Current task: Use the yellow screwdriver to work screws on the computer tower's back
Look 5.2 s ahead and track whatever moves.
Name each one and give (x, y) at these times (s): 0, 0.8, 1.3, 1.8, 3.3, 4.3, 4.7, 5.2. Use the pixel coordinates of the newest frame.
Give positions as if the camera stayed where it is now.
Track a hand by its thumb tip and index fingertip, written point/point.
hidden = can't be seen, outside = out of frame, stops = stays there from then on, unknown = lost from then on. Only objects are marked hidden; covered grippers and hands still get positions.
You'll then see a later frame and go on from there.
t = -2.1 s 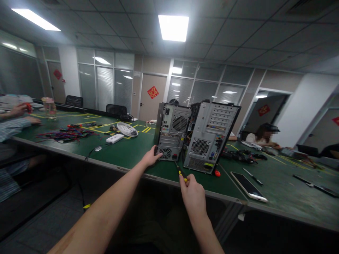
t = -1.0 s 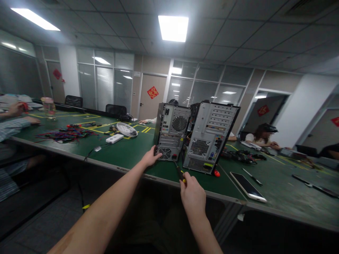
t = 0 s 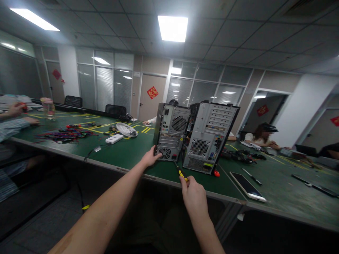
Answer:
right hand: (183, 177)/(184, 183) (184, 181)/(182, 175) (183, 178)/(184, 179) (182, 181)/(182, 176) (179, 179)/(182, 185) (180, 185)/(183, 188) (182, 187)/(184, 185) (181, 180)/(184, 186)

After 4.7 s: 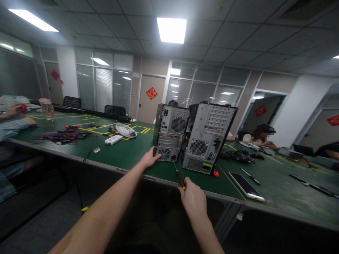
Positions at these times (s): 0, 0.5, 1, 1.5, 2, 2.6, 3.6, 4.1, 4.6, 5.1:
right hand: (181, 187)/(184, 185) (180, 181)/(183, 186) (183, 181)/(183, 178) (181, 183)/(181, 181) (181, 183)/(182, 181) (181, 183)/(182, 182) (180, 180)/(181, 179) (179, 177)/(177, 173) (177, 175)/(180, 175) (181, 170)/(181, 177)

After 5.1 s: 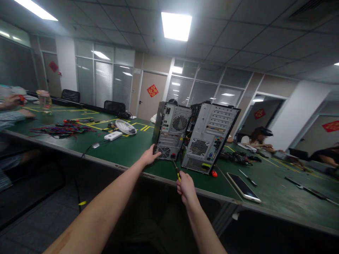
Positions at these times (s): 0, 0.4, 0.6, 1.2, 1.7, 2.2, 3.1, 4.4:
right hand: (181, 169)/(180, 176) (177, 168)/(180, 175) (177, 172)/(179, 176) (181, 172)/(180, 172) (179, 176)/(178, 174) (180, 173)/(179, 175) (180, 172)/(179, 174) (179, 175)/(179, 172)

